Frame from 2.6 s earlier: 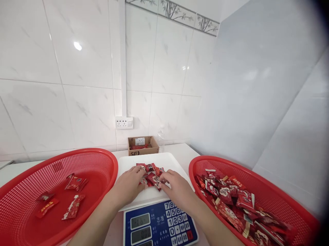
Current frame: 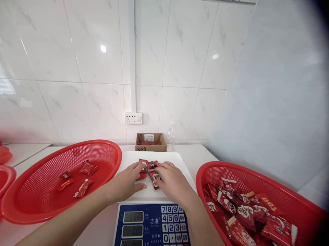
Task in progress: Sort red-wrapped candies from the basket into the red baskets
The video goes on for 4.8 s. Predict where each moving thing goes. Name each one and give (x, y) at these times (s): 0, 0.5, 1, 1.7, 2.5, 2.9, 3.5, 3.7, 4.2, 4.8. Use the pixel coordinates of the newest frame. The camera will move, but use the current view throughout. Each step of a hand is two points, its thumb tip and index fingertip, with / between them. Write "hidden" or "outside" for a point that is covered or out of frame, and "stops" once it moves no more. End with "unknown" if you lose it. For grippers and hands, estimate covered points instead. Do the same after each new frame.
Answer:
red candy with round white logo: (142, 176) (143, 181) (146, 180) (145, 184) stops
left hand: (144, 184)/(149, 169) (142, 190)/(147, 186) (146, 189)/(150, 183) (148, 178)/(151, 169) (152, 175)/(155, 165) (154, 171)/(156, 162) (149, 169)/(150, 163) unknown
right hand: (156, 178)/(152, 175) (156, 181)/(152, 183) (156, 179)/(152, 181) (213, 181)/(214, 164) (227, 189)/(242, 204) (210, 195)/(234, 192) (162, 171)/(154, 165) (160, 170)/(153, 163) (159, 172)/(152, 170) (160, 170)/(155, 164)

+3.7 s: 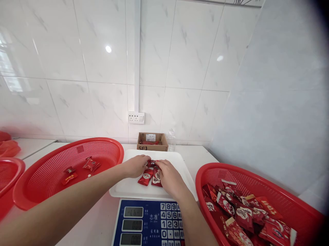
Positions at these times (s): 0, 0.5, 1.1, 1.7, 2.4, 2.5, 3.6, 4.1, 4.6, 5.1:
small bright red candy: (167, 164) (167, 164) (167, 164) (167, 164) (167, 164) (167, 164) (160, 166) (169, 162) hidden hidden
right hand: (161, 169)/(154, 162) (159, 170)/(152, 168) (160, 168)/(155, 163) (163, 165)/(156, 161) (175, 149)/(172, 146) (184, 147)/(181, 147) (157, 169)/(153, 162) (156, 174)/(152, 170) (158, 174)/(155, 163) (165, 170)/(159, 164)

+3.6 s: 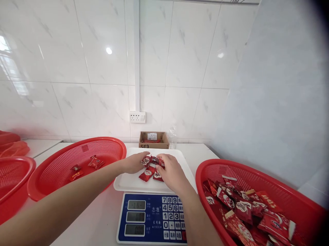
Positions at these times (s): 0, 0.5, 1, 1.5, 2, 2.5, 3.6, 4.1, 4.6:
small bright red candy: (161, 162) (170, 159) hidden hidden hidden hidden hidden hidden hidden
left hand: (150, 166)/(152, 159) (150, 166)/(150, 160) (152, 169)/(153, 159) (167, 173)/(162, 157) (164, 173)/(162, 159) (157, 168)/(155, 154) (163, 172)/(160, 158) (154, 166)/(156, 157) (160, 172)/(157, 156)
right hand: (158, 165)/(155, 158) (158, 170)/(154, 167) (159, 170)/(156, 160) (167, 166)/(161, 161) (165, 163)/(161, 161) (165, 163)/(163, 159) (166, 163)/(162, 158) (161, 169)/(158, 171) (163, 168)/(157, 169)

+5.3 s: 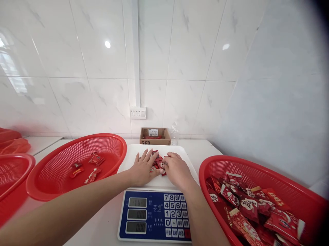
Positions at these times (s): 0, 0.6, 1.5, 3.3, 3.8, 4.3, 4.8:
red oval basket with a few candies: (78, 167) (78, 167) (78, 167) outside (20, 170) stops
red perforated plastic basket: (11, 177) (11, 177) (11, 177) (93, 148) (94, 149) (92, 150) (90, 153)
left hand: (164, 169)/(159, 153) (154, 163)/(156, 159) (157, 168)/(156, 156) (59, 156)/(66, 151) (42, 177)/(65, 152) (80, 171)/(87, 167) (111, 169)/(115, 162)
right hand: (165, 163)/(161, 163) (167, 163)/(161, 163) (166, 159)/(160, 153) (158, 156)/(155, 150) (158, 156)/(154, 150) (157, 157)/(154, 151) (163, 157)/(159, 152)

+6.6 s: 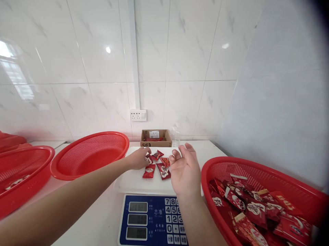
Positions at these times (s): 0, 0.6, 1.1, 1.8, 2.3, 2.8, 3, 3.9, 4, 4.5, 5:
red candy with round white logo: (149, 172) (149, 172) (149, 172) (149, 172) (149, 172) (149, 172) (149, 172) (148, 157) (148, 159) (142, 161) (154, 162)
dark red candy with white label: (164, 172) (164, 172) (164, 172) (168, 173) hidden hidden hidden (113, 160) stops
dark red candy with white lettering: (149, 159) (133, 149) (121, 141) (95, 169) stops
small dark maroon candy: (158, 155) (160, 154) (123, 140) hidden hidden hidden hidden hidden hidden hidden hidden
small bright red candy: (166, 162) (166, 162) (166, 162) (166, 162) (180, 160) (132, 139) hidden hidden hidden hidden hidden
left hand: (151, 160)/(151, 155) (163, 156)/(162, 151) (127, 146)/(126, 143) (181, 182)/(177, 158) (178, 168)/(177, 162) (132, 145)/(130, 142) (133, 154)/(133, 147) (148, 149)/(152, 149) (147, 146)/(152, 149) (141, 151)/(137, 164) (129, 144)/(127, 155)
right hand: (181, 144)/(186, 145) (187, 143)/(191, 142) (173, 145)/(176, 141) (189, 142)/(195, 138) (187, 143)/(192, 139) (187, 143)/(190, 139) (183, 144)/(186, 140) (155, 151)/(153, 159) (154, 153)/(156, 163) (148, 156)/(155, 167) (156, 159)/(155, 167)

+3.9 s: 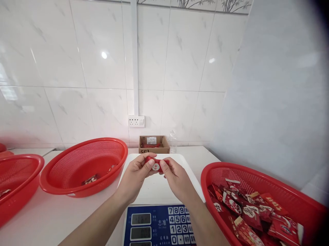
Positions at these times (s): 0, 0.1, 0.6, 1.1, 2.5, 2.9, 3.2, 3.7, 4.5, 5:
red candy with round white logo: (156, 166) (155, 168) (149, 170) (157, 171) (156, 162) stops
orange-red candy with gold lettering: hidden hidden hidden hidden hidden hidden hidden hidden (140, 153) (159, 151)
bunch of red-wrapped candies: hidden hidden hidden hidden hidden hidden hidden (229, 190) (146, 180) (127, 154)
left hand: (155, 157)/(156, 157) (152, 155)/(157, 157) (145, 159)/(141, 173) (134, 152)/(131, 164) (145, 170)/(142, 177) (145, 169)/(143, 177) (147, 173)/(144, 178) (148, 175)/(146, 179) (147, 169)/(155, 165) (128, 150)/(131, 148)
right hand: (160, 159)/(158, 167) (159, 161)/(161, 172) (153, 164)/(159, 175) (158, 167)/(158, 175) (210, 200)/(209, 193) (235, 199)/(233, 192) (210, 198)/(208, 190) (221, 181)/(221, 176) (142, 159)/(141, 152) (162, 150)/(161, 144)

